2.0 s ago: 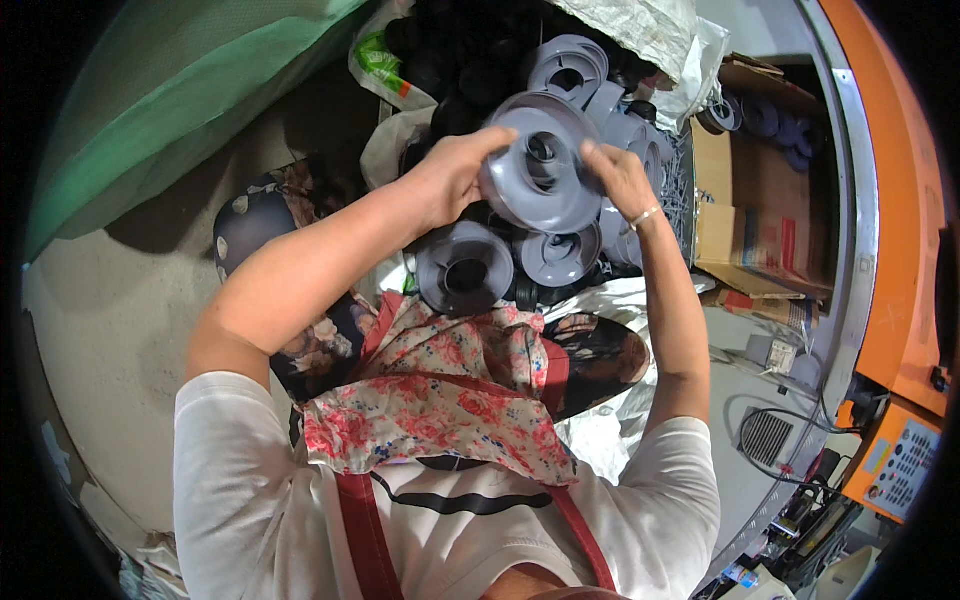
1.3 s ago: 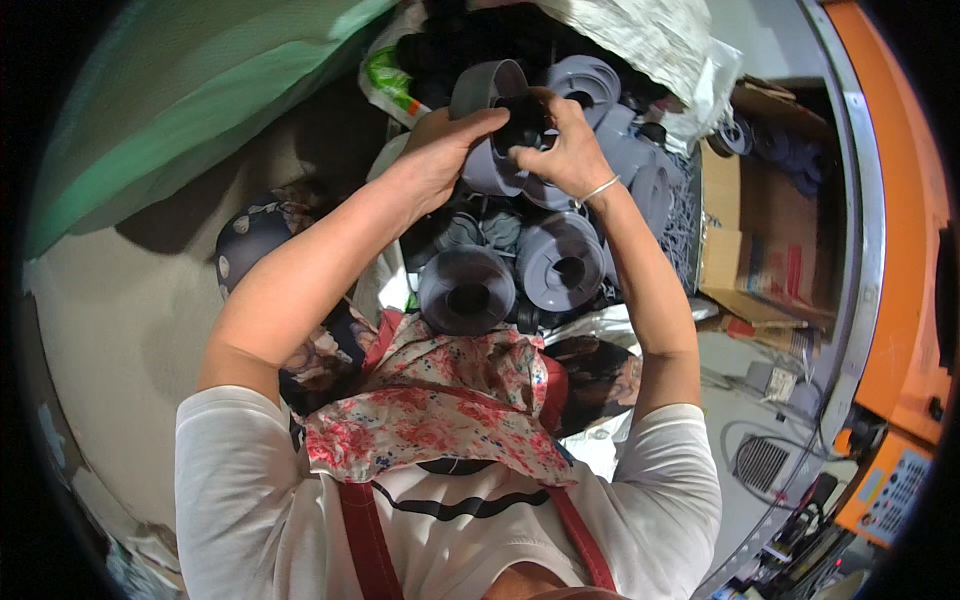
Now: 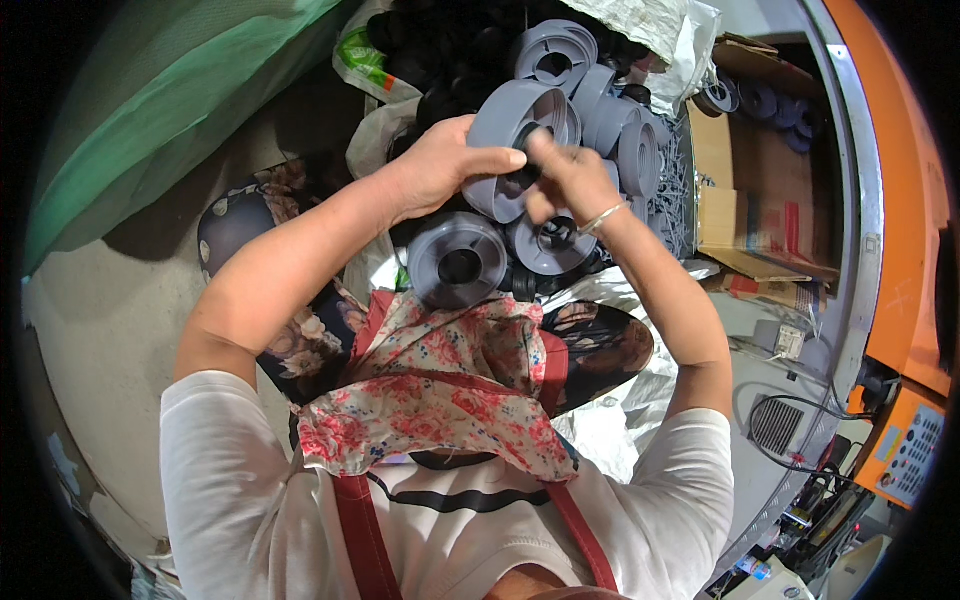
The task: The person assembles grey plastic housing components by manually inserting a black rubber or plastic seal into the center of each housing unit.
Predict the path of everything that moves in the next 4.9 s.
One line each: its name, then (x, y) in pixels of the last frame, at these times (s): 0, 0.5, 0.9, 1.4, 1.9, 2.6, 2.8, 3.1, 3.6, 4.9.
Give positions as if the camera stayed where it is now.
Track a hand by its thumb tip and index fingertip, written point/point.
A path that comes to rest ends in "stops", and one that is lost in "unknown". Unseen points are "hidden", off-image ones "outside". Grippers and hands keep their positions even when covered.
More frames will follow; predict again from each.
grey plastic housing: (521, 147) (453, 273) stops
grey plastic housing: hidden (542, 128) (442, 64) (487, 95) (513, 151) (519, 160) (513, 150) (523, 123) (442, 212) (442, 212)
grey plastic housing: (552, 238) (552, 238) (552, 238) (552, 238) (552, 238) (552, 238) (552, 238) (552, 238) (554, 226) (546, 169)
black rubber seal: hidden hidden (512, 88) (512, 97) (527, 161) (539, 167) (530, 155) hidden hidden hidden
left hand: (519, 154)/(523, 139) (505, 164)/(488, 145) (466, 57)/(458, 64) (485, 81)/(494, 87) (511, 124)/(519, 130) (525, 138)/(533, 142) (528, 141)/(532, 134) (515, 178)/(517, 125) (491, 239)/(536, 204) (545, 129)/(554, 144)
right hand: (531, 161)/(532, 172) (578, 141)/(584, 144) (512, 100)/(507, 83) (518, 135)/(521, 109) (542, 192)/(528, 128) (527, 193)/(548, 137) (534, 164)/(536, 205) (557, 159)/(562, 162) (573, 229)/(578, 192) (561, 205)/(553, 135)

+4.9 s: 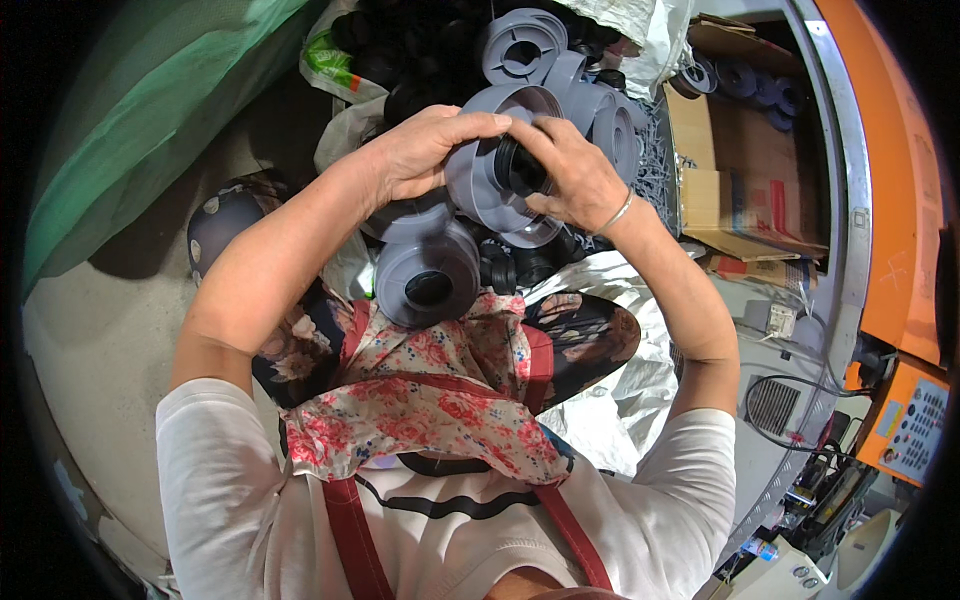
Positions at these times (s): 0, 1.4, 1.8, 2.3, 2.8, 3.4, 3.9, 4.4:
grey plastic housing: (501, 157) (419, 75) stops
grey plastic housing: (533, 225) (477, 90) (519, 122) (522, 146) (536, 102) (428, 164) stops
grey plastic housing: (564, 75) (564, 75) (564, 75) (564, 75) (564, 75) (501, 59) (467, 66) (514, 124)
black rubber seal: hidden (522, 100) (536, 126) (543, 156) hidden hidden hidden hidden
left hand: (505, 118)/(517, 132) (503, 77)/(500, 87) (524, 106)/(528, 112) (528, 118)/(537, 124) (531, 153)/(523, 90) (509, 69)/(487, 71) (510, 77)/(500, 87) (521, 94)/(526, 109)
right hand: (531, 194)/(516, 124) (536, 127)/(542, 127) (529, 153)/(560, 97) (533, 172)/(551, 125) (547, 124)/(523, 141) (513, 118)/(519, 114) (553, 139)/(562, 135) (526, 163)/(543, 91)

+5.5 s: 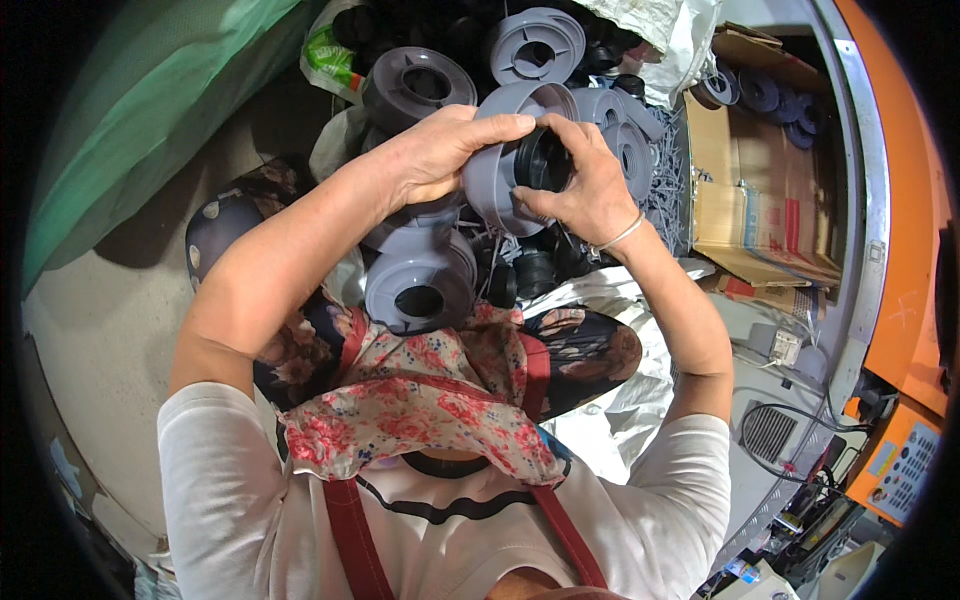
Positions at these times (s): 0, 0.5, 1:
grey plastic housing: (514, 157) (517, 116) (530, 95)
black rubber seal: (542, 160) (545, 123) hidden
left hand: (527, 118)/(539, 134) (532, 141)/(527, 124) (518, 148)/(514, 65)
right hand: (528, 185)/(546, 123) (514, 152)/(545, 108) (560, 94)/(543, 126)

